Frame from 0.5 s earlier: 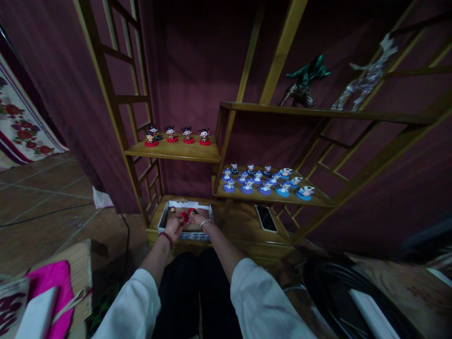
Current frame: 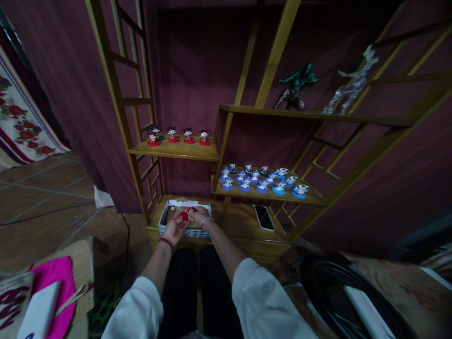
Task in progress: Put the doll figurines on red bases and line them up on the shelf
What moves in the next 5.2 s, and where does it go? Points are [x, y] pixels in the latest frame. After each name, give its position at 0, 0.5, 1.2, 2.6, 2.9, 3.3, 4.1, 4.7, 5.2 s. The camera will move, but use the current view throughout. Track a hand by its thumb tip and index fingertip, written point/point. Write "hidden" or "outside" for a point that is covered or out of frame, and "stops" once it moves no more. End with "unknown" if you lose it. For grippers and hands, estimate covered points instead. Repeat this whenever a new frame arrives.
black-haired doll figurine: [191, 213] [191, 216] [189, 220] hidden [188, 228] stops
round red base: [184, 216] [186, 220] [184, 226] [184, 233] stops
left hand: [183, 219]/[183, 211] [184, 221]/[184, 219] [181, 225]/[185, 226] [183, 236]/[183, 233] stops

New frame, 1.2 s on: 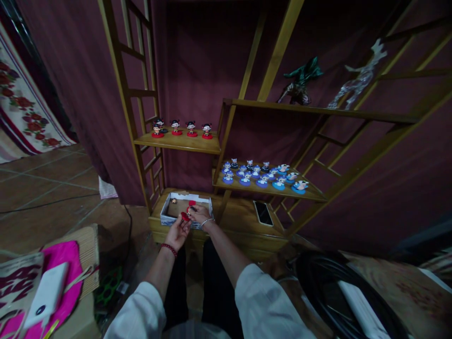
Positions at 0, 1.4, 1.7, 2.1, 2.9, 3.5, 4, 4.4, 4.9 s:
left hand: [182, 215]/[185, 216] [183, 225]/[183, 222] stops

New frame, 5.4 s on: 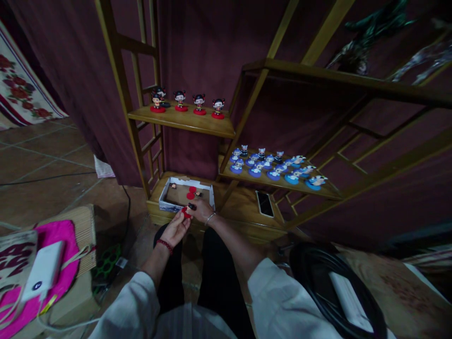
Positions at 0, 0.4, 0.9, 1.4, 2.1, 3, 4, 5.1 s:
black-haired doll figurine: [190, 208] [190, 209] [190, 209] [189, 208] [189, 206] [189, 207] [188, 207] [190, 197]
round red base: [186, 213] [185, 213] [185, 213] [185, 214] [185, 211] [186, 212] [185, 212] [189, 203]
left hand: [184, 214]/[184, 210] [184, 215]/[184, 210] [184, 215]/[184, 209] [183, 215]/[184, 210] [184, 215]/[183, 209] [184, 216]/[183, 206] [184, 216]/[184, 207] [187, 208]/[186, 197]
right hand: [188, 211]/[189, 212] [188, 210]/[189, 211] [188, 210]/[189, 210] [188, 210]/[188, 210] [188, 210]/[186, 205] [189, 211]/[186, 205] [189, 212]/[185, 206] [189, 209]/[188, 198]

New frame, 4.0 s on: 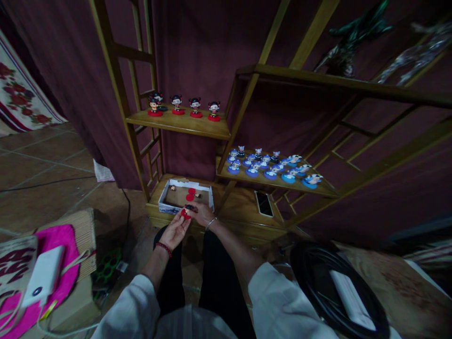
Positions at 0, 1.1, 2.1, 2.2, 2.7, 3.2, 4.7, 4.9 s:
black-haired doll figurine: [188, 208] [189, 198] [189, 189] [188, 188] [187, 182] [187, 174] [183, 141] [182, 137]
round red base: [184, 214] [188, 204] [187, 195] [188, 194] [187, 187] [185, 179] [179, 148] [178, 144]
left hand: [184, 218]/[183, 209] [186, 209]/[185, 198] [186, 199]/[183, 190] [185, 197]/[182, 189] [185, 190]/[181, 184] [183, 181]/[181, 175] [177, 151]/[175, 145] [175, 148]/[174, 141]
right hand: [188, 213]/[185, 207] [188, 210]/[187, 199] [187, 200]/[186, 187] [187, 199]/[186, 186] [186, 192]/[190, 181] [185, 185]/[190, 172] [180, 156]/[183, 139] [179, 151]/[181, 136]

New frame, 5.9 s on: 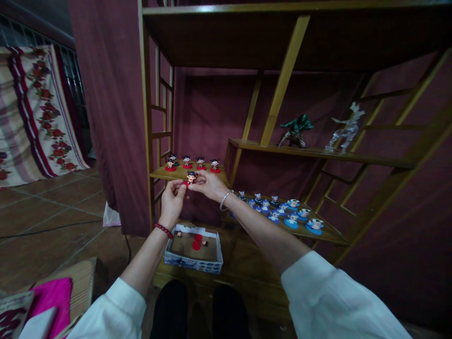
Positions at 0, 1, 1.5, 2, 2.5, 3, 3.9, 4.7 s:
black-haired doll figurine: [191, 177] [188, 168] stops
round red base: [189, 184] [187, 174] [187, 174] [186, 172] stops
left hand: [186, 185]/[183, 183] [184, 182]/[186, 173] stops
right hand: [188, 187]/[190, 176] [186, 176]/[188, 167] [186, 176]/[187, 166] [185, 174]/[186, 164] stops

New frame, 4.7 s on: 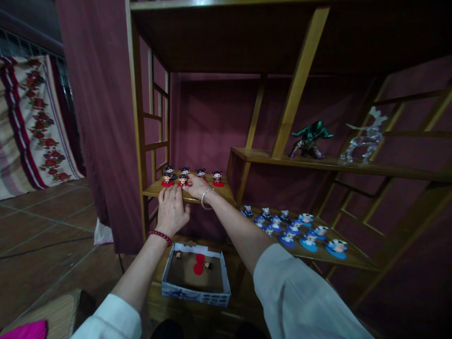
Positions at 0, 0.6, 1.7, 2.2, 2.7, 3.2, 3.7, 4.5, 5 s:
left hand: [187, 203]/[184, 186] [187, 204]/[184, 186] [185, 204]/[183, 187] [185, 204]/[183, 187] [183, 206]/[183, 188] [182, 219]/[184, 195] [189, 241]/[191, 222] [195, 293]/[195, 287] [191, 297]/[195, 289]
right hand: [183, 187]/[183, 181] [182, 187]/[182, 179] [182, 188]/[183, 181] [182, 188]/[182, 181] [181, 189]/[183, 178] [189, 188]/[190, 178] [185, 222]/[177, 217] [200, 280]/[195, 283] [206, 286]/[202, 278]

